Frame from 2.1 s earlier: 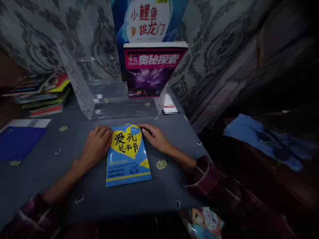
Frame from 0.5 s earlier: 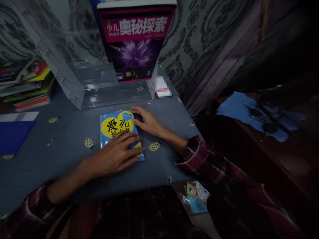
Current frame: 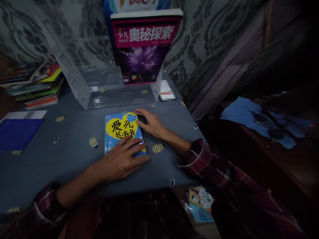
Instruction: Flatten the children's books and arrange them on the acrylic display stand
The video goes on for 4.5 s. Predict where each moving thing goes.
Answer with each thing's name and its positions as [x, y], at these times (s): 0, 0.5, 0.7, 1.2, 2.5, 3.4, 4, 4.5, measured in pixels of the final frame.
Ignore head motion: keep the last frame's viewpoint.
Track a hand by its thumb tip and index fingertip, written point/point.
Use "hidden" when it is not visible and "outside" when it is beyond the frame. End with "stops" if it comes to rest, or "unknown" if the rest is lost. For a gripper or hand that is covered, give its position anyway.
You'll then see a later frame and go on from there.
blue book with yellow heart: [124, 137] [124, 137] [124, 137] [124, 137] [124, 137] [124, 137] [121, 136] [116, 136]
left hand: [140, 164]/[150, 159] [140, 163]/[150, 159] [143, 167]/[151, 160] [106, 123]/[107, 117] [108, 124]/[109, 120] [112, 126]/[113, 120] [125, 161]/[130, 141] [139, 140]/[134, 132]
right hand: [136, 122]/[132, 111] [136, 121]/[131, 112] [136, 122]/[131, 112] [136, 121]/[131, 113] [137, 122]/[130, 116] [137, 121]/[131, 114] [138, 116]/[131, 111] [141, 114]/[134, 109]

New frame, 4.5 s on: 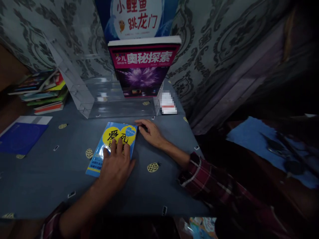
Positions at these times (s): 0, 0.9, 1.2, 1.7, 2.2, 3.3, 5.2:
blue book with yellow heart: [112, 149] [101, 144] [101, 144] [101, 145] [103, 143] [106, 141] [115, 130]
left hand: [134, 156]/[130, 146] [127, 148]/[126, 140] [126, 148]/[126, 140] [126, 148]/[126, 139] [107, 157]/[106, 142] [95, 172]/[99, 160] [85, 112]/[98, 117]
right hand: [140, 127]/[132, 122] [135, 136]/[126, 134] [133, 139]/[123, 136] [132, 141]/[123, 138] [129, 149]/[119, 144] [133, 136]/[126, 137] [123, 130]/[126, 126]

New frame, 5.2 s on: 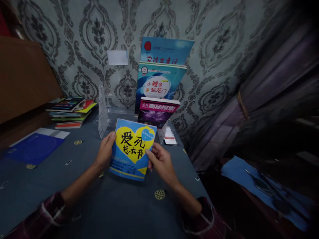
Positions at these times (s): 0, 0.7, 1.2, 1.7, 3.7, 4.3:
blue book with yellow heart: [132, 150] [132, 152] [132, 152] [139, 148] [157, 102] [154, 112]
left hand: [118, 132]/[120, 138] [127, 153]/[125, 150] [127, 156]/[124, 151] [135, 149]/[131, 142] [147, 105]/[145, 96] [143, 113]/[138, 109]
right hand: [143, 150]/[142, 148] [145, 161]/[144, 157] [145, 162]/[144, 155] [149, 155]/[147, 150] [166, 111]/[165, 108] [168, 117]/[169, 110]

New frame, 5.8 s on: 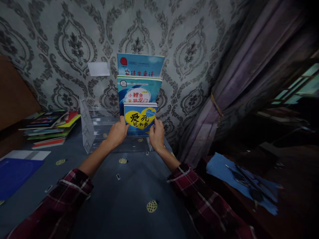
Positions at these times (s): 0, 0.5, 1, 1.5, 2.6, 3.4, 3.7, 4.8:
dark blue and white booklet: [16, 173] [16, 173] [16, 173] [16, 173] [16, 173] [14, 172] [24, 174] [17, 171]
left hand: [128, 125]/[125, 122] [128, 125]/[125, 122] [127, 125]/[125, 121] [127, 126]/[125, 123] [73, 157]/[75, 158] [58, 157]/[49, 160] [67, 160]/[56, 161] [50, 128]/[52, 119]
right hand: [152, 127]/[150, 115] [151, 127]/[150, 116] [150, 127]/[149, 117] [151, 127]/[150, 117] [124, 175]/[119, 175] stops

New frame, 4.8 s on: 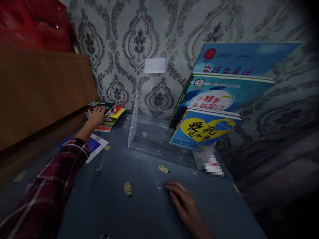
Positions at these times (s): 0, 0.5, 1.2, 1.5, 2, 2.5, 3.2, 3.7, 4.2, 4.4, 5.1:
black book with colorful pictures: [101, 108] [102, 108] [100, 117] [100, 117] [101, 118] [99, 124] [104, 148] [119, 174] [144, 208] [155, 217] [159, 216]
left hand: [104, 116]/[106, 109] [103, 112]/[101, 112] [110, 123]/[108, 121] [109, 127]/[109, 120] [103, 127]/[109, 119] [101, 135]/[108, 124] [107, 156]/[116, 148] [119, 158]/[117, 148] [149, 186]/[152, 174] [156, 188]/[160, 178] [138, 188]/[144, 181]
right hand: [170, 190]/[163, 189] [171, 191]/[163, 190] [170, 192]/[163, 190] [170, 192]/[162, 191] [171, 193]/[162, 192] [170, 193]/[162, 191] [170, 194]/[161, 191] [170, 194]/[161, 191] [171, 194]/[161, 190] [175, 191]/[165, 187] [136, 197]/[137, 172]

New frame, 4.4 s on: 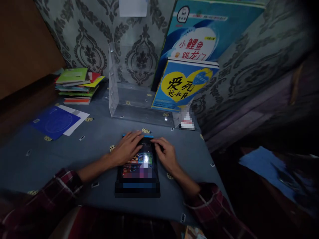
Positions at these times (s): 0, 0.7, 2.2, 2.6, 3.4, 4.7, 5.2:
black book with colorful pictures: [138, 163] [142, 143] stops
left hand: [139, 145]/[143, 137] [124, 147]/[129, 142] [147, 193]/[162, 187] [146, 177]/[159, 172] [126, 125]/[130, 123] [147, 129]/[152, 124] [141, 131]/[152, 128]
right hand: [155, 144]/[147, 142] [122, 154]/[121, 135] [151, 144]/[145, 137] [153, 143]/[146, 136] [152, 143]/[146, 139] [152, 144]/[145, 140] [157, 139]/[152, 131]

